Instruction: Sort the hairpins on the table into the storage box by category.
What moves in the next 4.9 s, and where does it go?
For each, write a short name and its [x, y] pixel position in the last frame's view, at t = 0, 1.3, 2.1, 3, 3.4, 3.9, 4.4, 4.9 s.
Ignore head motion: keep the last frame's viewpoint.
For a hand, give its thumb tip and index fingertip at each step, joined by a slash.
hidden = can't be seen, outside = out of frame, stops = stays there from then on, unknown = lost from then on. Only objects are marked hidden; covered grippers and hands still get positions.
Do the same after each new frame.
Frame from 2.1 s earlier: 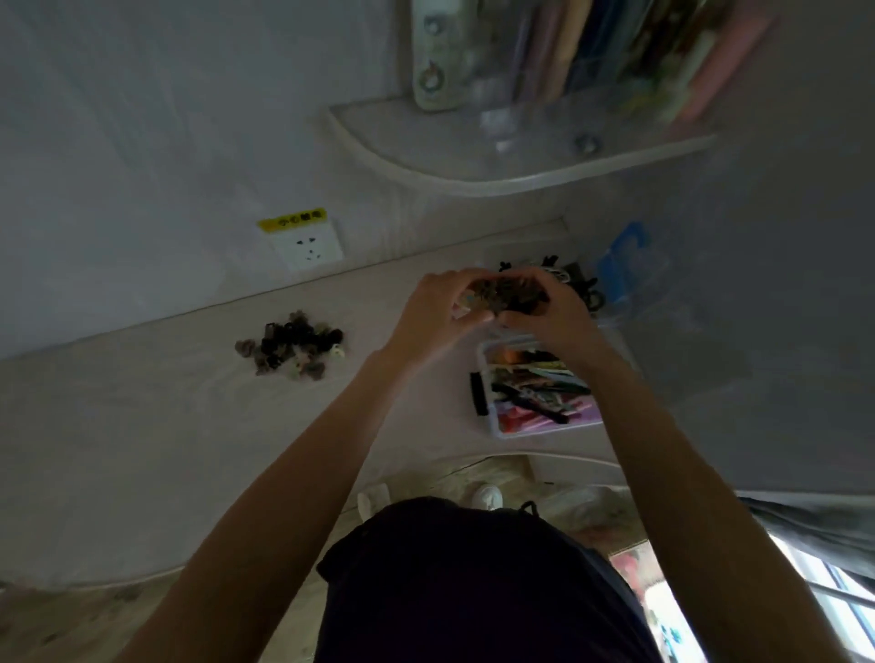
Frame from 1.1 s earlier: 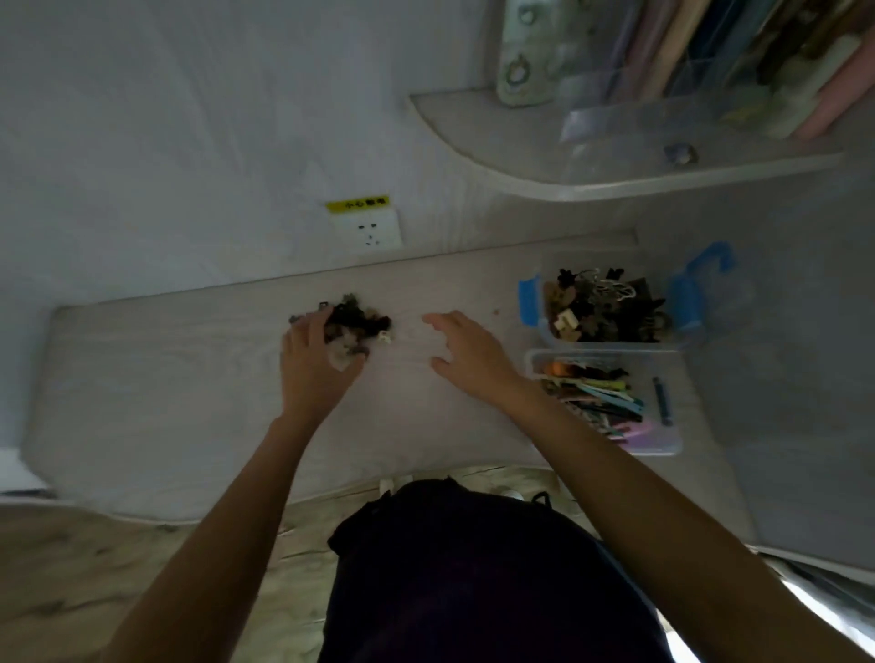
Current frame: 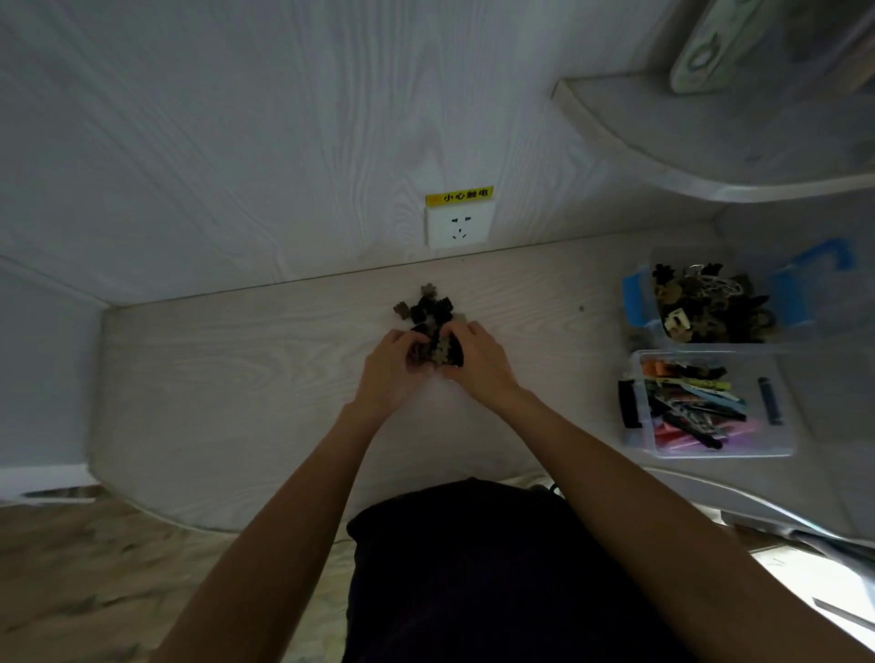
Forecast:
bunch of black and brown hair clips: [436, 350] [751, 291] hidden hidden hidden hidden hidden hidden
bunch of black and brown hair clips: [425, 310] [425, 310] [442, 310] [442, 334] [460, 334] [667, 293] [714, 293] hidden
left hand: [434, 367]/[424, 341] [687, 285]/[690, 265] [466, 316]/[457, 294] [450, 346]/[444, 314] [466, 351]/[460, 312] [685, 317]/[679, 269] [697, 315]/[689, 287] [690, 314]/[689, 285]
right hand: [435, 367]/[443, 335] [783, 285]/[783, 267] [541, 332]/[534, 297] [436, 347]/[449, 315] [457, 352]/[467, 321] [680, 318]/[700, 286] [790, 274]/[783, 250] [721, 330]/[708, 311]

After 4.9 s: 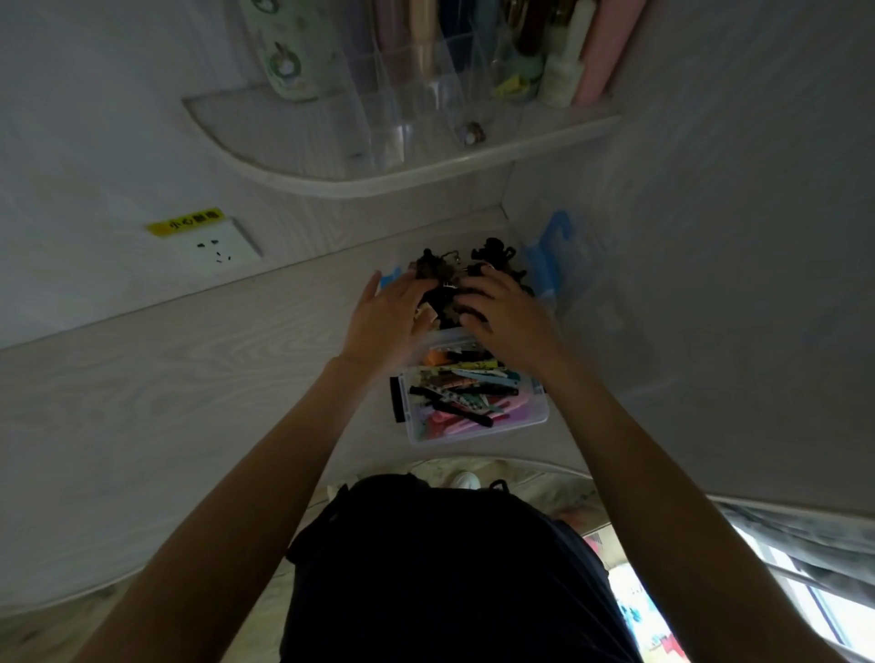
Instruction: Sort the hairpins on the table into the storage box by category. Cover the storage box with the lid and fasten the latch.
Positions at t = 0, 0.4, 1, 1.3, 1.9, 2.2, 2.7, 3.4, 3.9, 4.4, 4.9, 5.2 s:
clear storage box with blue latches: [462, 284] [462, 284] [462, 284] [463, 286] [452, 288] [432, 290] [431, 297] [435, 297] [435, 297] [435, 294] stops
clear lid with blue handle: [566, 253] [566, 253] [566, 253] [567, 253] [551, 256] [489, 247] [420, 284] [429, 275] stops
left hand: [431, 305]/[432, 277] [421, 313]/[429, 294] [434, 299]/[440, 262] [406, 299]/[395, 262] [395, 311]/[378, 275] [367, 301]/[355, 282] [364, 296]/[348, 299] [348, 263]/[349, 286] [375, 271]/[350, 263] [378, 294]/[345, 263] [371, 285]/[352, 280] [417, 326]/[361, 282]
right hand: [463, 315]/[458, 298] [477, 297]/[479, 271] [463, 313]/[461, 309] [567, 277]/[558, 254] [562, 269]/[571, 223] [494, 293]/[489, 255] [420, 327]/[421, 300] [489, 277]/[504, 275] [502, 278]/[513, 261] [499, 285]/[520, 267] [502, 283]/[512, 264] [493, 278]/[504, 264]

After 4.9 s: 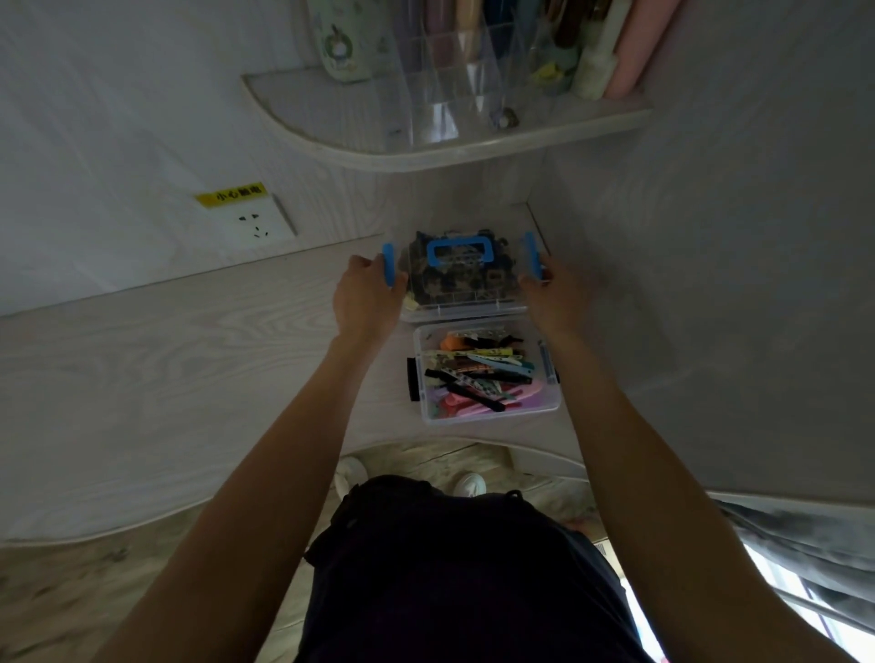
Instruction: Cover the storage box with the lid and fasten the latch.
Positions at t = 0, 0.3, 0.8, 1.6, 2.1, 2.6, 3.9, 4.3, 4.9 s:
clear storage box with blue latches: [461, 278] [457, 274] [469, 295] stops
clear lid with blue handle: [461, 265] [457, 262] [473, 287] stops
clear storage box with black latches: [483, 370] [483, 370] [483, 370] [483, 370] [483, 370] [483, 370] [485, 370] [482, 313] [463, 242]
clear lid with bear sticker: [632, 335] [632, 335] [663, 374] [467, 366] [483, 360] [482, 362] [485, 361] [482, 293] [463, 214]
left hand: [398, 264]/[380, 259] [439, 306]/[389, 261] [448, 341]/[431, 311] [400, 321]/[410, 320] [431, 375]/[419, 373] [436, 379]/[418, 361] [435, 399]/[419, 355] [405, 343]/[389, 304] [410, 274]/[382, 244]
right hand: [524, 271]/[535, 256] [516, 266]/[528, 255] [630, 359]/[659, 306] [513, 390]/[500, 384] [550, 343]/[545, 317] [548, 350]/[545, 321] [540, 392]/[550, 361] [557, 341]/[577, 293] [526, 266]/[542, 238]

